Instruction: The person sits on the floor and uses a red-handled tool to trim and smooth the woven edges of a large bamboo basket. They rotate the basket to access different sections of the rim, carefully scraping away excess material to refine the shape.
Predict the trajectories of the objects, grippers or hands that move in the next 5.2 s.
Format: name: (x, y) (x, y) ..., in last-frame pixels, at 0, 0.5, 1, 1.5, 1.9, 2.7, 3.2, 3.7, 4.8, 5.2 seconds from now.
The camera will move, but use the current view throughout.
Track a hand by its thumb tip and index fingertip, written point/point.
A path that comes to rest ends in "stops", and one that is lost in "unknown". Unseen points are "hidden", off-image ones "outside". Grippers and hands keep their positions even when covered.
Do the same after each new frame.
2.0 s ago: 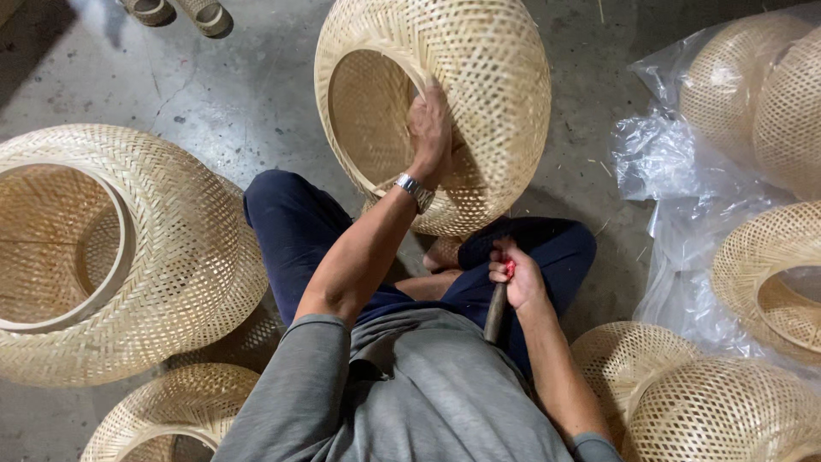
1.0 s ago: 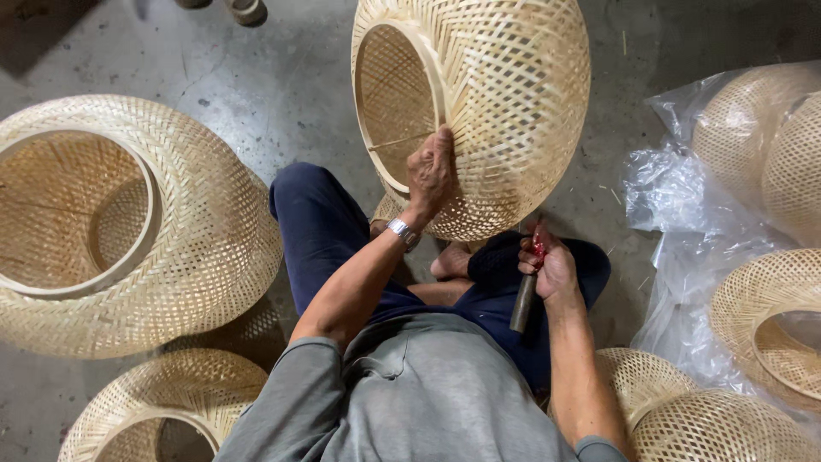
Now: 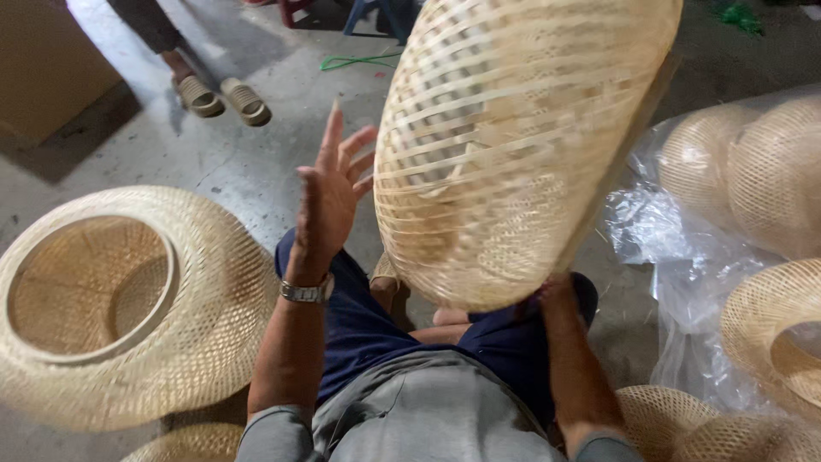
round woven bamboo basket: (520, 135) (557, 146) (490, 163) (452, 160) (437, 153) (441, 170) (439, 187) (442, 193) (443, 198) (453, 184)
knife with red-wrapped handle: hidden hidden hidden (579, 187) (560, 174) (559, 183) (558, 209) (572, 214) (545, 218) (625, 225)
left hand: (331, 176)/(350, 119) (377, 176)/(374, 107) (396, 161)/(414, 145) (459, 207)/(437, 183) (467, 225)/(442, 184) (463, 240)/(437, 207) (457, 267)/(434, 231) (447, 269)/(426, 233) (443, 280)/(422, 238) (442, 275)/(423, 235)
right hand: (551, 216)/(539, 205) (531, 215)/(512, 205) (578, 186)/(551, 180) (556, 191)/(574, 129) (523, 180)/(526, 123) (523, 176)/(535, 158) (524, 212)/(536, 192) (531, 208)/(538, 187) (503, 216)/(506, 192) (605, 176)/(604, 175)

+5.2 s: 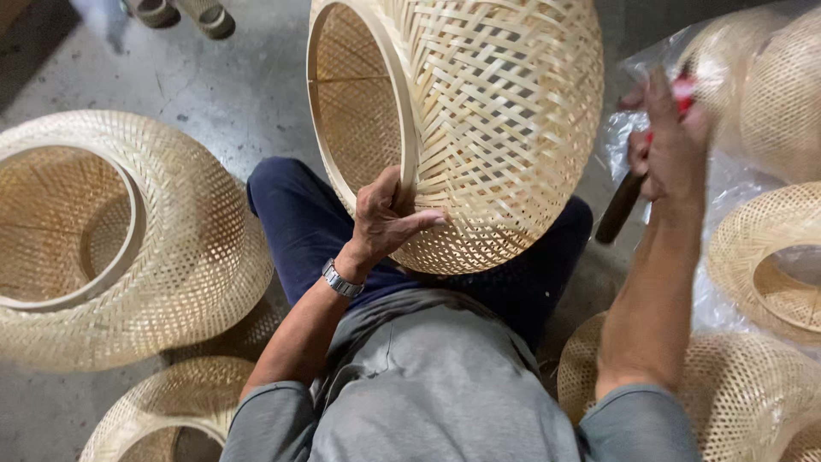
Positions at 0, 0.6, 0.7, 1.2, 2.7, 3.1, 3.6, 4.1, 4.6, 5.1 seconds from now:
round woven bamboo basket: (455, 118) (460, 101) (442, 103) (438, 72) (464, 123) (459, 133) (470, 146) (471, 147) (469, 140) (468, 121)
knife with red-wrapped handle: (648, 157) (495, 252) (495, 252) (490, 262) (550, 169) (565, 149) (571, 151) (559, 151) (633, 145) (542, 271)
left hand: (446, 222)/(423, 179) outside/(434, 8) outside/(417, 26) (402, 24)/(406, 57) (428, 170)/(428, 172) (426, 181)/(423, 186) (425, 189)/(421, 191) (429, 188)/(424, 193) (421, 176)/(420, 181) (426, 51)/(444, 78)
right hand: (629, 100)/(627, 99) (503, 190)/(497, 205) (504, 196)/(494, 214) (501, 209)/(473, 225) (515, 151)/(521, 130) (525, 150)/(523, 129) (531, 166)/(526, 147) (519, 169)/(518, 153) (586, 124)/(589, 120) (551, 218)/(538, 218)

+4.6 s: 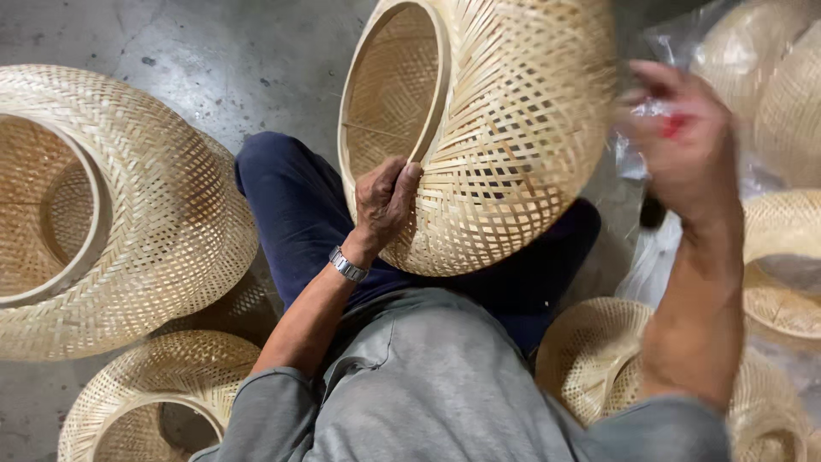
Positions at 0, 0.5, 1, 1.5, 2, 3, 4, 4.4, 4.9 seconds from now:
round woven bamboo basket: (476, 126) (472, 94) (445, 68) (441, 46) (470, 14) (425, 38) (494, 15) (501, 17) (498, 27)
knife with red-wrapped handle: (667, 148) (541, 258) (521, 262) (514, 248) (514, 231) (475, 225) (576, 180) (594, 168) (586, 166)
left hand: (419, 166)/(417, 170) (427, 8)/(447, 39) (450, 47)/(452, 76) (495, 96)/(486, 70) (516, 140)/(505, 90) outside (362, 77)/(386, 66) (364, 75)/(390, 63) (349, 69)/(376, 45)
right hand: (617, 120)/(618, 111) (555, 202)/(542, 201) (532, 214)/(511, 217) (529, 194)/(508, 203) (565, 169)/(524, 174) (492, 173)/(467, 173) (618, 122)/(608, 103) (641, 117)/(616, 99) (640, 114)/(607, 96)

